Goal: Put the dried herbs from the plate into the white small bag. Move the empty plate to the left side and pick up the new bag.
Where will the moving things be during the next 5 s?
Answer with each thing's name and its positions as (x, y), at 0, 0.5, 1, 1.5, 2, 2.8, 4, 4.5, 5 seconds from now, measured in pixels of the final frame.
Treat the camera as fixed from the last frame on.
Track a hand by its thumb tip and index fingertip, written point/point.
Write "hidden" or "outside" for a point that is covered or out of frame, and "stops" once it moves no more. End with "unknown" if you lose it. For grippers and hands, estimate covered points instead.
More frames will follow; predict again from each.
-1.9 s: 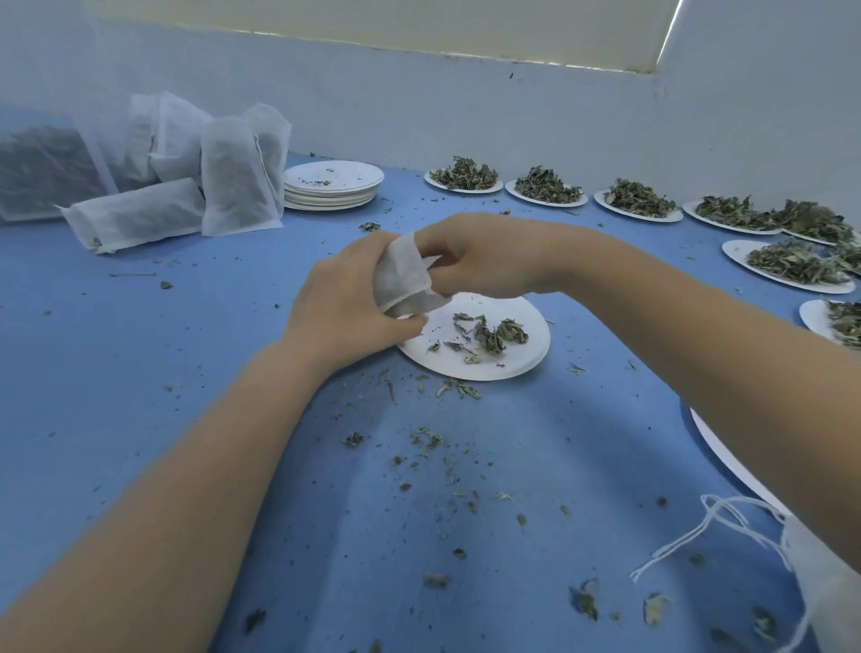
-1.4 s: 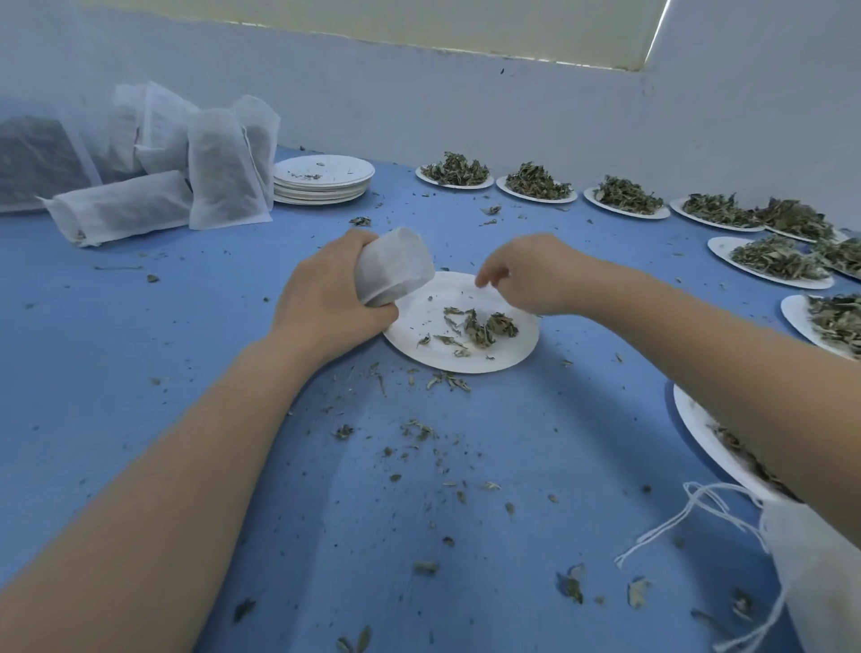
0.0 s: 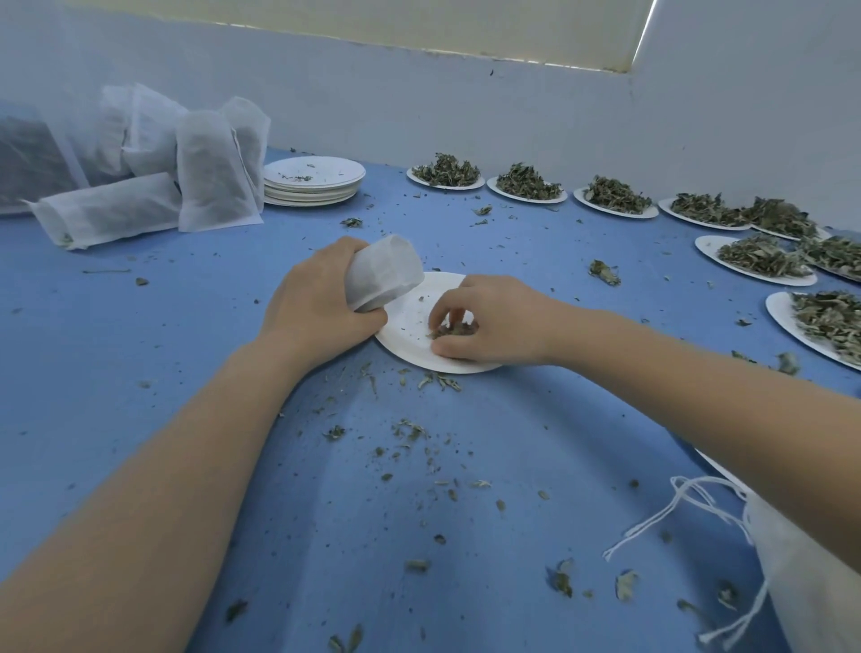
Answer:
small white mesh bag: (381, 273) (386, 277) (373, 274) (369, 267) (362, 266) (243, 168) stops
white paper plate: (441, 323) (441, 323) (441, 323) (441, 323) (451, 321) (336, 158) (315, 168) stops
small clump of dried herbs: (456, 329) (451, 258) hidden hidden hidden hidden hidden hidden hidden
white paper plate: (727, 474) (727, 474) (727, 474) (727, 474) (727, 474) (727, 474) (727, 474) (727, 474) (763, 434)
heap of dried herbs: (746, 440) (746, 440) (746, 440) (746, 440) (746, 440) (746, 440) (746, 440) (746, 440) (781, 419)
left hand: (379, 308)/(370, 253) (381, 311)/(375, 253) (377, 301)/(370, 254) (380, 297)/(372, 248) (383, 303)/(353, 257) (264, 198)/(221, 172) (367, 201)/(344, 165) (651, 307)/(604, 287) (707, 385)/(727, 413)
right hand: (432, 343)/(427, 328) (440, 266)/(428, 270) (393, 274)/(361, 275) (398, 237)/(372, 242) (419, 331)/(449, 257) (303, 195)/(381, 166) (347, 173)/(393, 157) (676, 286)/(715, 288) (827, 393)/(846, 396)

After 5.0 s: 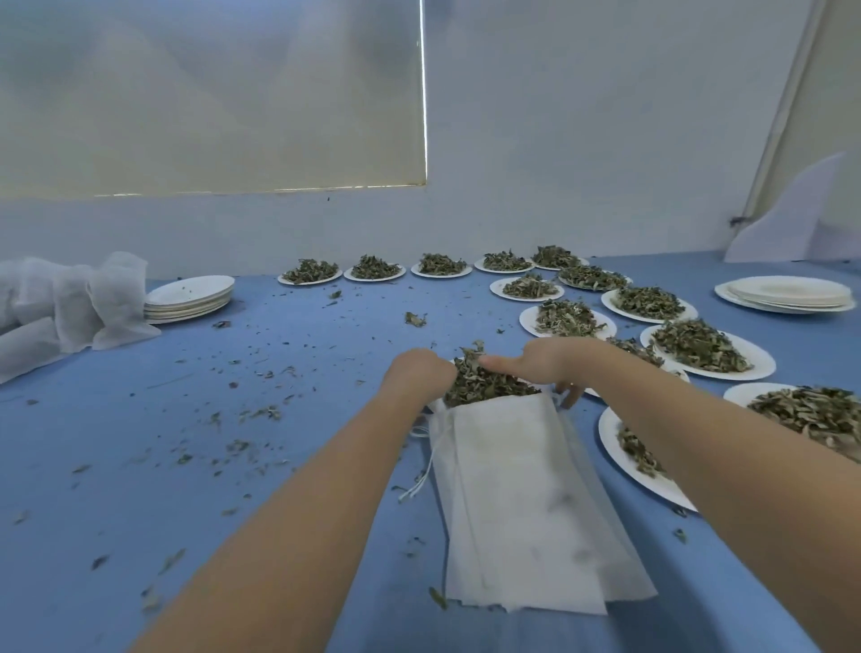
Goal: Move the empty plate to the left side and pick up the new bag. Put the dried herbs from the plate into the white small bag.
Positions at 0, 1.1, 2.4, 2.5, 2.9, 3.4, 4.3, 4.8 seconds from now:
white paper plate: (487, 393) (247, 375) stops
heap of dried herbs: (482, 380) (239, 366) (234, 380) stops
small white mesh bag: (522, 495) (522, 495) (508, 455) (505, 455) (397, 344) (286, 316) (248, 340) (175, 363)
left hand: (432, 369)/(430, 380) (181, 377)/(176, 372) (522, 429)/(497, 385) (509, 412)/(485, 375) (349, 277)/(358, 294) (258, 236)/(273, 242) (273, 341)/(281, 291) (167, 364)/(183, 318)
right hand: (477, 355)/(526, 358) (245, 341)/(300, 344) (505, 435)/(500, 392) (499, 419)/(494, 391) (399, 285)/(401, 275) (268, 263)/(315, 270) (257, 274)/(222, 301) (234, 327)/(243, 329)

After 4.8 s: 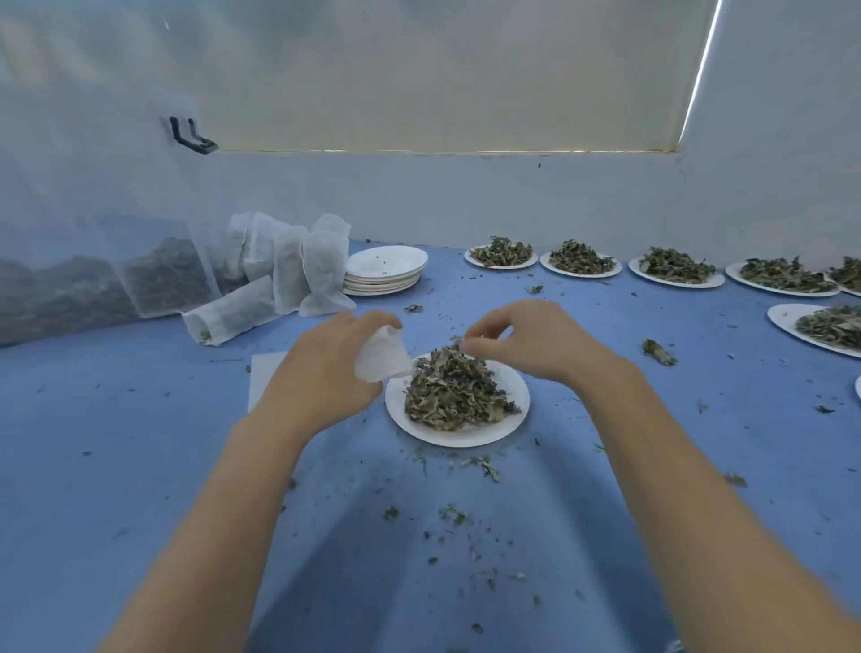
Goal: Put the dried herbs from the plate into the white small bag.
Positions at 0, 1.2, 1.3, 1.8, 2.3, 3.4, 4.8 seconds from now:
small white mesh bag: (374, 357) (402, 353) (407, 358) (412, 359) (400, 360) (401, 365) (408, 350)
left hand: (377, 374)/(400, 320) (411, 373)/(403, 313) (421, 373)/(409, 315) (431, 376)/(417, 319) (417, 381)/(409, 327) (417, 386)/(412, 333) (418, 380)/(410, 307)
right hand: (456, 344)/(460, 343) (420, 332)/(413, 323) (412, 345)/(403, 330) (429, 356)/(421, 329) (443, 395)/(437, 359) (440, 344)/(435, 337) (419, 369)/(392, 345)

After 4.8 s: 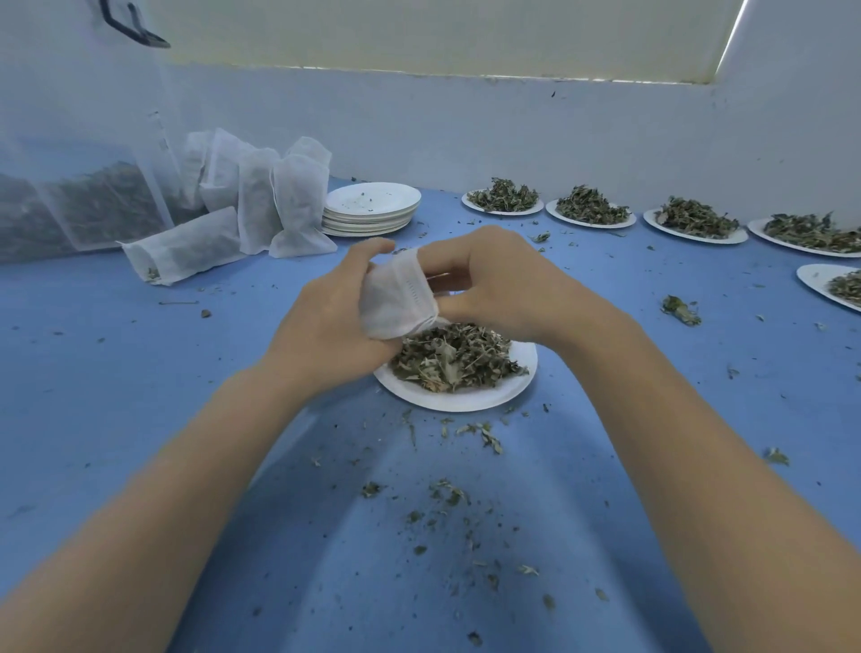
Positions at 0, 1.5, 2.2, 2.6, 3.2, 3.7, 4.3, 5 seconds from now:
heap of dried herbs: (455, 357) (452, 348) (451, 352) (453, 358) (451, 362) (442, 352) (446, 340) (453, 353)
small white mesh bag: (396, 296) (401, 303) (398, 301) (404, 312) (403, 303) (370, 289) (362, 283) (395, 302)
left hand: (408, 331)/(399, 241) (405, 332)/(388, 273) (416, 325)/(408, 274) (428, 333)/(422, 276) (423, 332)/(429, 270) (365, 322)/(367, 263) (352, 316)/(352, 260) (397, 335)/(395, 274)
right hand: (408, 316)/(376, 285) (463, 253)/(448, 249) (420, 286)/(380, 273) (419, 309)/(382, 313) (406, 320)/(391, 330) (431, 352)/(426, 331) (447, 319)/(445, 313) (415, 302)/(401, 292)

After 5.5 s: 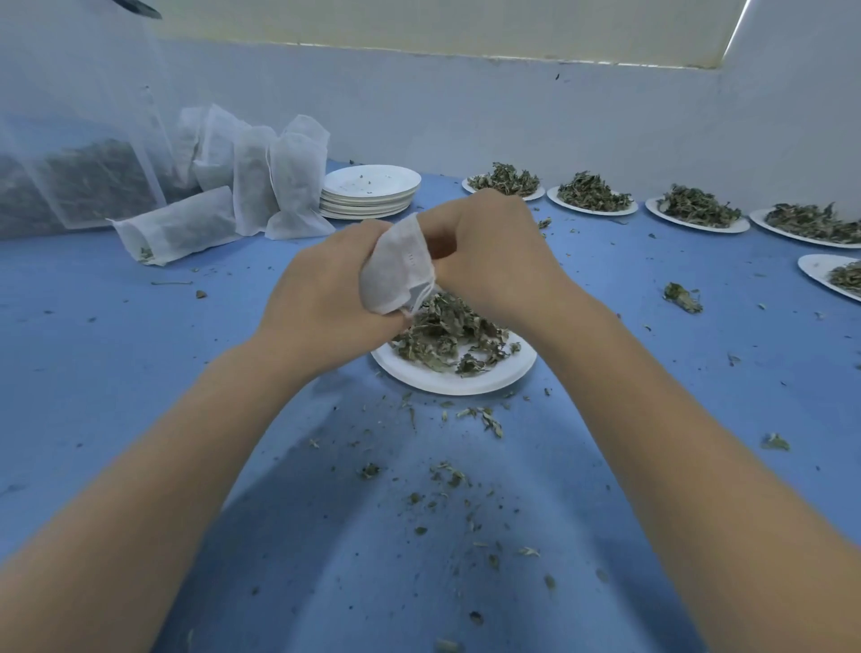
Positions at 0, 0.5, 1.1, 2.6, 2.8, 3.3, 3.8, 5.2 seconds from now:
small white mesh bag: (396, 268) (378, 255) (368, 253) (389, 289) (393, 277) (395, 279) (390, 270) (387, 275)
left hand: (413, 301)/(407, 243) (382, 283)/(369, 238) (369, 282)/(354, 245) (390, 319)/(388, 261) (405, 314)/(405, 259) (429, 307)/(413, 256) (420, 287)/(401, 253) (405, 293)/(388, 255)
right hand: (410, 261)/(377, 248) (459, 287)/(425, 290) (456, 356)/(405, 341) (427, 285)/(402, 270) (414, 287)/(382, 268) (409, 282)/(383, 288) (444, 283)/(424, 272) (456, 373)/(445, 314)

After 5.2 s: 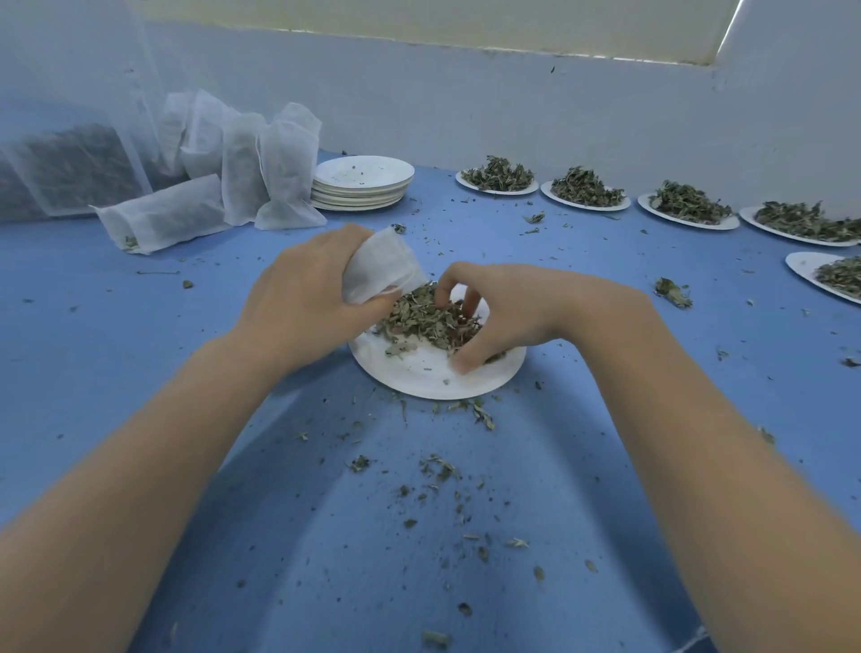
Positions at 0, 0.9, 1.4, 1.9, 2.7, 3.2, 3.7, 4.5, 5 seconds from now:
heap of dried herbs: (430, 320) (429, 320) (429, 329) (437, 334) (415, 316) (414, 325) (416, 331) stops
small white mesh bag: (379, 267) (384, 284) (386, 280) (402, 277) (359, 261) (362, 263) (356, 257) (380, 278) (373, 261)
left hand: (397, 284)/(380, 246) (390, 311)/(384, 251) (420, 311)/(407, 254) (444, 311)/(411, 270) (342, 301)/(351, 240) (348, 301)/(353, 243) (342, 297)/(344, 239) (368, 316)/(370, 252) (368, 304)/(367, 244)
right hand: (448, 365)/(437, 306) (449, 278)/(427, 267) (412, 281)/(365, 281) (415, 281)/(377, 281) (405, 344)/(416, 293) (437, 358)/(420, 293) (407, 332)/(403, 320) (425, 268)/(414, 258) (428, 271)/(380, 234)

